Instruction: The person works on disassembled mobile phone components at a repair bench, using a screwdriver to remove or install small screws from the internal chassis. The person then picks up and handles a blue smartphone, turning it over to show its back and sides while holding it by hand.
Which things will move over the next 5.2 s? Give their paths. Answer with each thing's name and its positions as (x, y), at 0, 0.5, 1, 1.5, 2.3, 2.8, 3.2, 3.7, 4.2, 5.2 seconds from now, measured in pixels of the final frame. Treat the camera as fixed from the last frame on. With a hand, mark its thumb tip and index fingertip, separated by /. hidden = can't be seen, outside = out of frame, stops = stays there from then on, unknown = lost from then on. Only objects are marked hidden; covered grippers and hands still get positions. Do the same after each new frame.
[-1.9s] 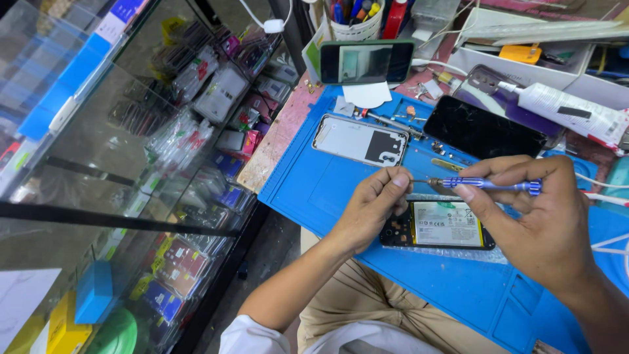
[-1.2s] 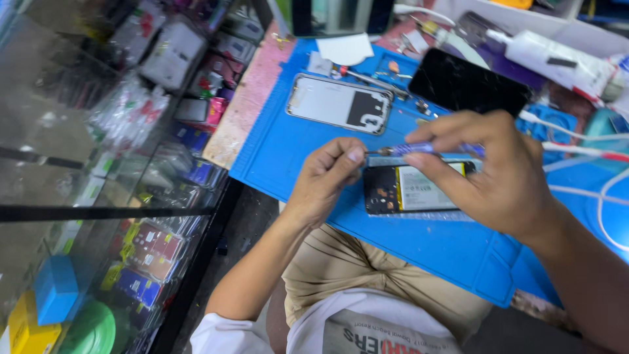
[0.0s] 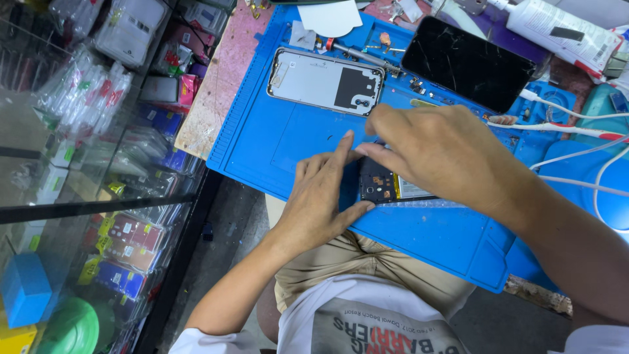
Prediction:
blue precision screwdriver: (381, 144) (382, 148) (374, 144) hidden hidden hidden (398, 138) (420, 133) (422, 142) (394, 168)
opened phone chassis with exposed battery: (405, 183) (405, 183) (405, 183) (405, 183) (396, 178) (404, 171) (430, 176) (430, 176) (430, 176) (403, 190)
left hand: (369, 211)/(345, 131) (310, 136)/(305, 112) (288, 59)/(282, 58) (331, 139)/(332, 129) (369, 207)/(367, 200) (372, 206)/(370, 199) (355, 198)/(354, 195) (328, 135)/(335, 139) (334, 144)/(339, 149) (362, 201)/(380, 175)
right hand: (365, 154)/(381, 132) (371, 158)/(373, 129) (372, 158)/(378, 132) (371, 152)/(387, 130) (370, 156)/(384, 136) (375, 149)/(393, 128) (378, 146)/(405, 122) (399, 136)/(455, 118) (398, 149)/(451, 123) (390, 190)/(408, 177)

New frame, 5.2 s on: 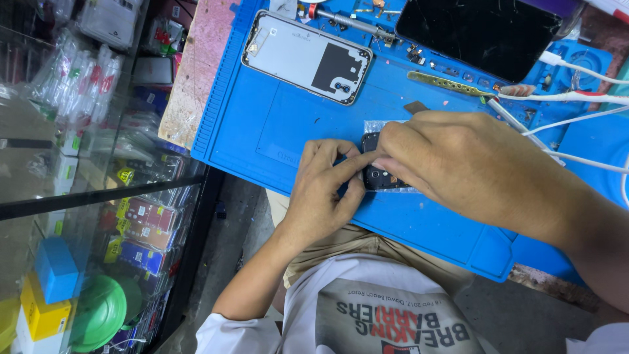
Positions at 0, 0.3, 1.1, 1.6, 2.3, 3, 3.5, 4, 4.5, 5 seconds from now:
blue precision screwdriver: (385, 149) (379, 155) (365, 149) (365, 146) (366, 143) (365, 147) (372, 151) (377, 155) (413, 119) (425, 117)
opened phone chassis with exposed battery: (393, 175) (385, 174) (381, 169) (382, 166) (385, 162) (424, 148) (424, 146) (414, 153) stops
left hand: (356, 181)/(374, 152) (359, 181)/(373, 152) (262, 65)/(254, 63) (301, 112)/(299, 113) (362, 190)/(362, 178) (367, 192)/(366, 183) (369, 194)/(365, 183) (367, 197)/(365, 187) (306, 116)/(313, 112) (316, 108)/(334, 105)
right hand: (380, 174)/(401, 158) (379, 174)/(387, 150) (363, 166)/(380, 142) (362, 164)/(378, 141) (361, 160)/(378, 137) (362, 166)/(380, 142) (363, 166)/(374, 151) (366, 165)/(389, 150) (380, 134)/(439, 114) (400, 130)/(471, 104)

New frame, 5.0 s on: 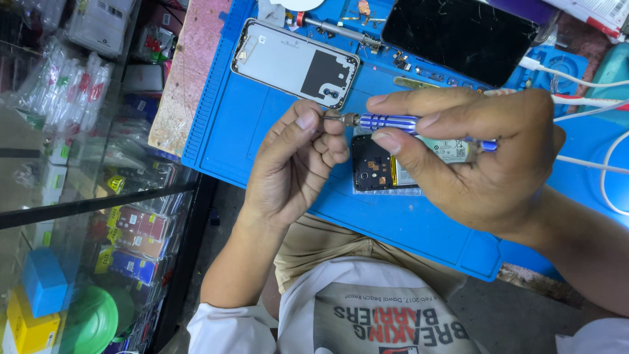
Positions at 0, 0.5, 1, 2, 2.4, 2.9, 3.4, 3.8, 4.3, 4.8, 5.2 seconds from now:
blue precision screwdriver: (405, 123) (394, 122) (368, 128) (360, 122) hidden hidden hidden hidden hidden (351, 113) (358, 121)
opened phone chassis with exposed battery: (411, 162) (411, 162) (411, 162) (411, 162) (411, 162) (411, 162) (448, 120) (448, 118) (453, 122) (374, 150) (376, 158)
left hand: (301, 114)/(319, 111) (342, 150)/(352, 133) (337, 163)/(354, 135) (281, 36)/(276, 29) (272, 37)/(262, 37) (264, 60)/(251, 59) (356, 176)/(349, 171) (357, 174)/(351, 169) (363, 171)/(364, 156) (365, 176)/(359, 168) (305, 120)/(318, 116)
right hand: (382, 135)/(448, 110) (376, 142)/(400, 108) (357, 144)/(372, 118) (348, 131)/(342, 97) (334, 123)/(322, 92) (328, 119)/(343, 104) (344, 119)/(341, 94) (324, 124)/(339, 102) (329, 137)/(340, 111) (331, 122)/(352, 95) (338, 124)/(388, 101)

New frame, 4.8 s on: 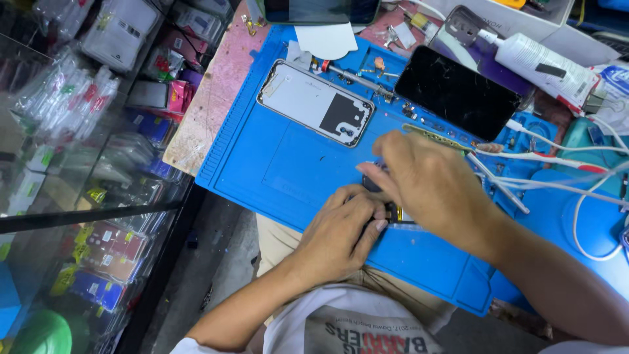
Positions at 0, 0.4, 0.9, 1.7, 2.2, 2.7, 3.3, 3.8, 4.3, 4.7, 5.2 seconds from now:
blue precision screwdriver: (382, 167) (401, 176) (411, 177) (387, 179) (375, 180) (372, 189) (369, 185) (365, 179) hidden hidden hidden
opened phone chassis with exposed battery: (398, 202) (399, 209) (399, 209) (399, 209) (399, 209) (399, 209) (378, 204) (375, 200) (367, 196) (366, 197) (373, 193)
left hand: (384, 224)/(380, 216) (336, 166)/(347, 164) (330, 171)/(342, 174) (346, 190)/(353, 185) (343, 214)/(358, 188) (348, 217)/(362, 191) (370, 228)/(345, 148) stops
right hand: (362, 172)/(386, 152) (380, 176)/(433, 164) (389, 180)/(440, 163) (406, 150)/(400, 154) (364, 193)/(378, 171) (368, 203)/(371, 185) (363, 200)/(368, 175) (363, 193)/(368, 173) (363, 196)/(372, 176) (359, 199)/(372, 176) (361, 200)/(366, 175)

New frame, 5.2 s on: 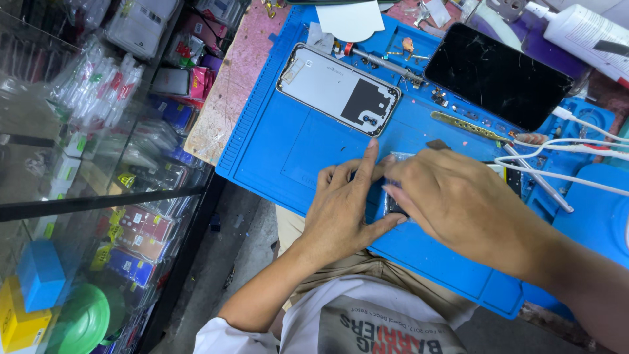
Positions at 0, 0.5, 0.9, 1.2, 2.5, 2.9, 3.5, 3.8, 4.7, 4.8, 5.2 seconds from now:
blue precision screwdriver: hidden hidden hidden (509, 113) (477, 197) (484, 211) (492, 218) (473, 222) (464, 217) (469, 218) (468, 211)
opened phone chassis with exposed battery: (403, 197) (445, 189) (445, 191) (461, 195) stops
left hand: (401, 224)/(367, 139) (400, 223)/(371, 142) (403, 224)/(377, 141) (325, 84)/(324, 76) (368, 163)/(382, 173) (375, 170)/(385, 182) (413, 235)/(440, 212) (415, 235)/(438, 211) (333, 71)/(329, 69) (341, 71)/(339, 70) (393, 188)/(401, 175)
right hand: (388, 201)/(395, 175) (391, 197)/(395, 174) (385, 193)/(407, 175) (466, 123)/(537, 94) (438, 193)/(534, 198) (454, 209)/(534, 211) (465, 230)/(503, 213) (456, 233)/(484, 218) (449, 236)/(470, 219) (449, 229)/(477, 213) (448, 227)/(472, 206)

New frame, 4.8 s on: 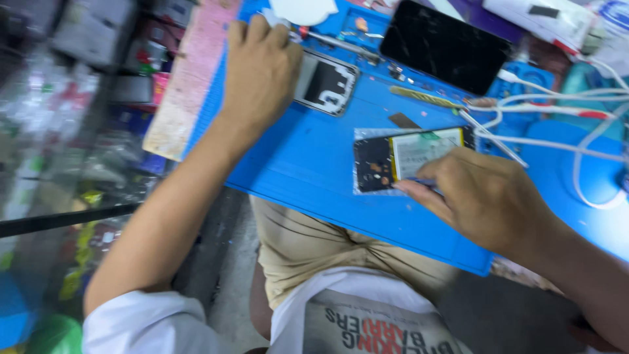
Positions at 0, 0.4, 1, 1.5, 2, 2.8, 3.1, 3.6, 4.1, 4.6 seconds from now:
blue precision screwdriver: (423, 182) (422, 176) (399, 180) (406, 190) hidden hidden (455, 171) (437, 187) (432, 192) (392, 166)
opened phone chassis with exposed battery: (413, 158) (413, 158) (408, 152) (411, 156) (421, 143) (423, 141) (418, 150) stops
left hand: (293, 59)/(291, 59) (352, 164)/(358, 150) (370, 175)/(366, 168) (369, 180)/(362, 171) (358, 178)/(357, 163) (361, 175)/(365, 162) (349, 155)/(349, 153) (351, 172)/(349, 170) (355, 181)/(353, 181) (350, 193)/(369, 169)
right hand: (407, 195)/(428, 175) (407, 194)/(425, 171) (394, 190)/(411, 170) (392, 198)/(410, 177) (391, 204)/(394, 192) (395, 184)/(398, 167) (427, 185)/(472, 176) (418, 196)/(476, 182) (419, 206)/(458, 199) (377, 177)/(397, 162)

